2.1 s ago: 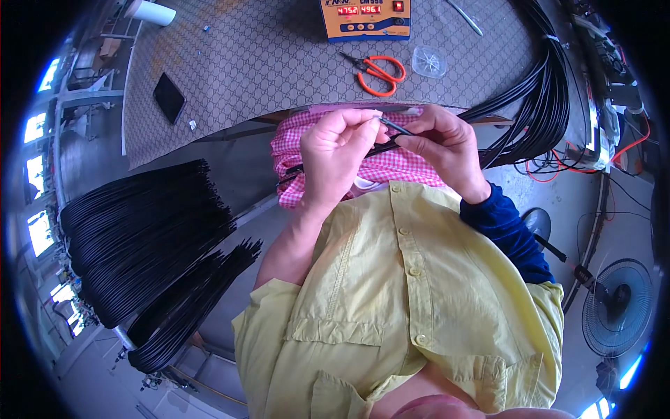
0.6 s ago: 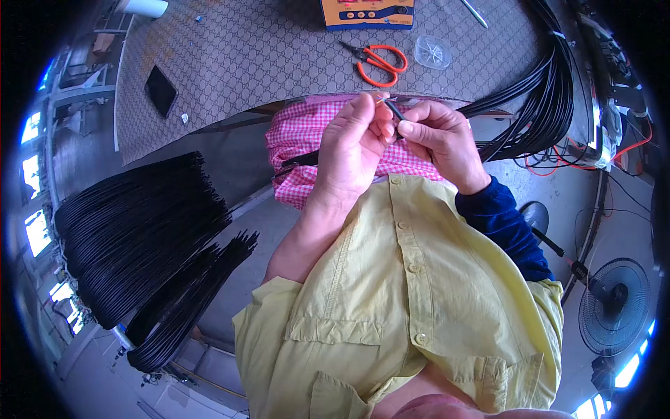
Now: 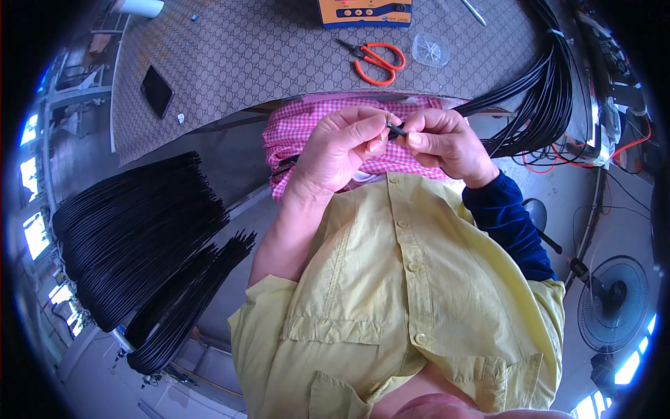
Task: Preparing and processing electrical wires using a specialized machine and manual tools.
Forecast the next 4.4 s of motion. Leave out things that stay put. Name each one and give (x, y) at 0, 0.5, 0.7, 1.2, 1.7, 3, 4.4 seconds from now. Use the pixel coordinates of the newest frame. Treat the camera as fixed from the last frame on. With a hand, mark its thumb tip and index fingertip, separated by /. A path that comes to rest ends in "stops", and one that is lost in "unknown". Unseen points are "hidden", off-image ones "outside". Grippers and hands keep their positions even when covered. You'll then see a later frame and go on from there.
black cable with stripped end: (398, 130) (396, 128) (396, 124) (400, 113) (400, 116) stops
left hand: (373, 118)/(392, 117) (381, 114)/(381, 107) (379, 109)/(379, 103) (369, 100)/(383, 113) (369, 94)/(377, 110) (370, 98)/(382, 109) (376, 108)/(381, 103)
right hand: (411, 132)/(407, 139) (410, 134)/(402, 146) (407, 130)/(400, 135) (412, 119)/(405, 123) (416, 119)/(408, 127) unknown

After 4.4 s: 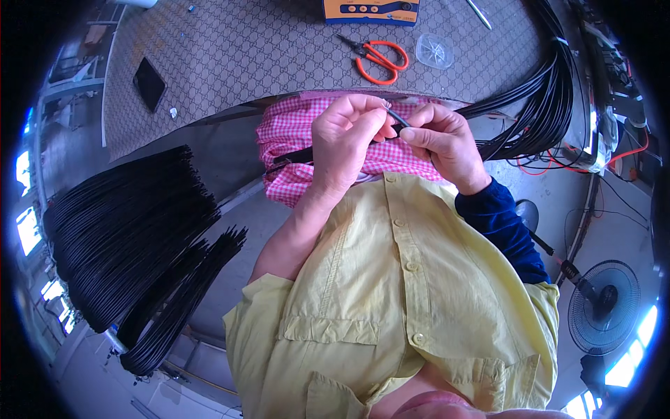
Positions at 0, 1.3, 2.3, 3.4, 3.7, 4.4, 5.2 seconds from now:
black cable with stripped end: (400, 120) (407, 114) (431, 90) (460, 55) (456, 51) (457, 49) (446, 2)
left hand: (377, 109)/(383, 104) (372, 97)/(389, 110) (372, 89)/(390, 94) (354, 109)/(363, 106) (356, 111)/(364, 108) (364, 109)/(373, 106) (360, 101)/(368, 101)
right hand: (409, 131)/(415, 128) (414, 123)/(418, 117) (440, 99)/(443, 95) (471, 59)/(470, 54) (469, 51)/(467, 51) (470, 46)/(468, 45) (459, 3)/(454, 1)

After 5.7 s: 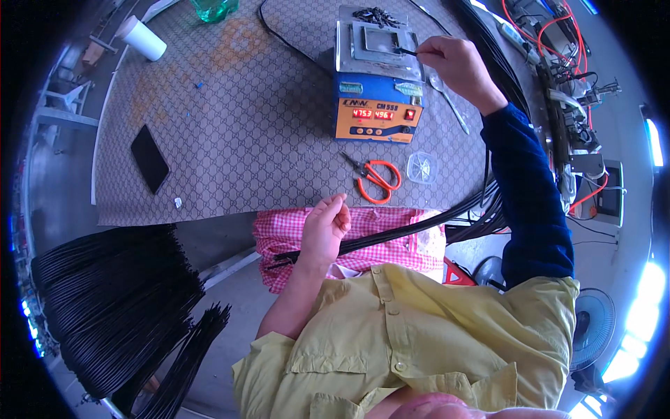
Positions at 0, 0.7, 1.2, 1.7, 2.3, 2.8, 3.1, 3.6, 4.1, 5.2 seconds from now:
black cable with stripped end: (410, 52) (395, 49) (398, 48) (398, 49) (408, 42) (401, 45) (400, 46) (403, 44) (395, 40) (394, 40)
right hand: (423, 53)/(421, 50) (407, 46)/(405, 47) (410, 43)/(410, 44) (409, 44)/(410, 42) (414, 40)/(417, 38) (407, 45)/(411, 42) (407, 46)/(410, 42) (411, 41)/(411, 40) (407, 31)/(403, 32) (405, 31)/(402, 32)

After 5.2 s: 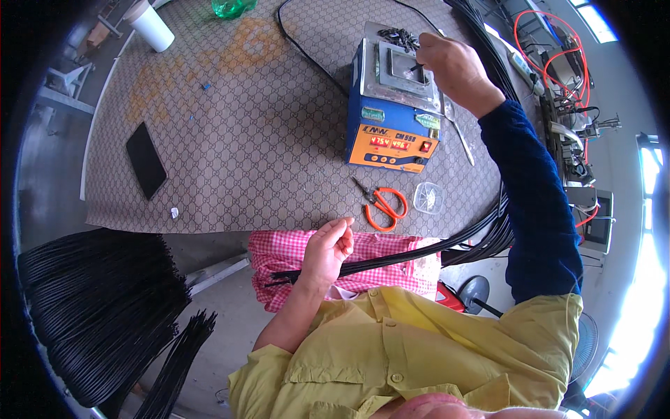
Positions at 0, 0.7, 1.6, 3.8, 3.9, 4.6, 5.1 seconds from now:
black cable with stripped end: (418, 66) (428, 62) (432, 115) (420, 75) (422, 74) (430, 70) (440, 143)
left hand: (341, 223)/(351, 221) (345, 227)/(354, 225) (392, 109)/(414, 115) (363, 152)/(379, 155) (363, 152)/(379, 155) (365, 154)/(380, 156) (400, 153)/(410, 152)
right hand: (431, 59)/(427, 59) (439, 65)/(438, 62) (442, 122)/(436, 116) (428, 78)/(429, 71) (430, 77)/(431, 70) (437, 74)/(436, 68) (449, 151)/(445, 144)

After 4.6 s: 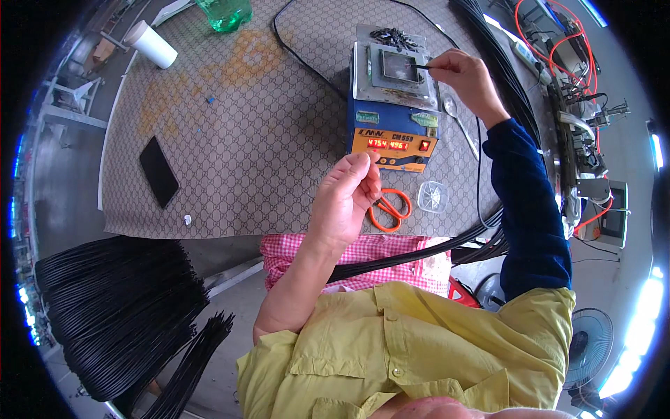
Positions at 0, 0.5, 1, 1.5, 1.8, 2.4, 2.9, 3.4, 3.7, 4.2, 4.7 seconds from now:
black cable with stripped end: (425, 67) (435, 141) (424, 178) (421, 184) (422, 183) (422, 194) (419, 183) (431, 93) (419, 79) stops
left hand: (360, 157)/(375, 158) (391, 154)/(403, 153) (403, 169)/(421, 174) (401, 171)/(414, 177) (400, 173)/(419, 178) (408, 188)/(417, 184) (397, 176)/(405, 174) (382, 176)/(388, 166) (371, 175)/(375, 167) stops
right hand: (433, 70)/(431, 64) (444, 148)/(440, 141) (429, 186)/(428, 177) (425, 190)/(425, 180) (429, 194)/(425, 186) (426, 202)/(422, 190) (427, 192)/(426, 186) (442, 103)/(438, 100) (426, 84)/(427, 80) stops

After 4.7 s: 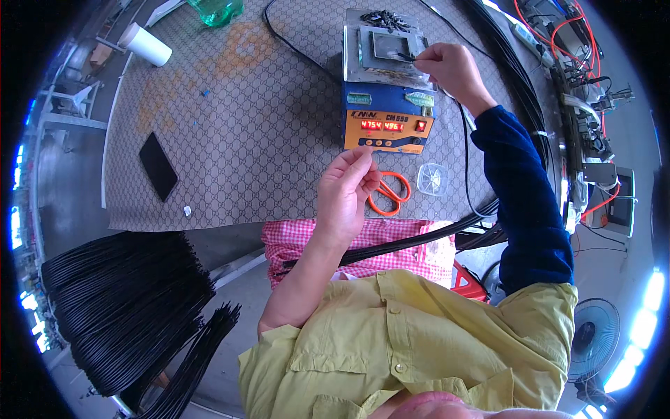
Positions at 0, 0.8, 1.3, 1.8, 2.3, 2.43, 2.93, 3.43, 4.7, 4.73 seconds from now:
black cable with stripped end: (411, 60) (401, 139) (388, 171) (374, 198) (369, 207) (370, 210) (364, 219) (364, 221) (368, 211) (367, 211)
orange-handled scissors: (385, 190) (385, 190) (385, 190) (377, 187) (393, 183) (402, 181) (407, 207) (401, 209) (373, 181) (373, 181)
left hand: (364, 155)/(368, 151) (379, 150)/(384, 138) (377, 162)/(383, 151) (363, 175)/(365, 165) (355, 177)/(359, 168) (355, 179)/(362, 171) (356, 187)/(363, 176) (360, 192)/(363, 181) (351, 191)/(354, 182) (351, 191)/(354, 181)
right hand: (418, 62)/(420, 61) (412, 144)/(408, 147) (395, 169)/(391, 172) (383, 191)/(386, 184) (389, 186)/(383, 166) (394, 181)/(386, 168) (390, 219)/(382, 202) (382, 220)/(378, 203) (385, 179)/(381, 165) (383, 182)/(380, 167)

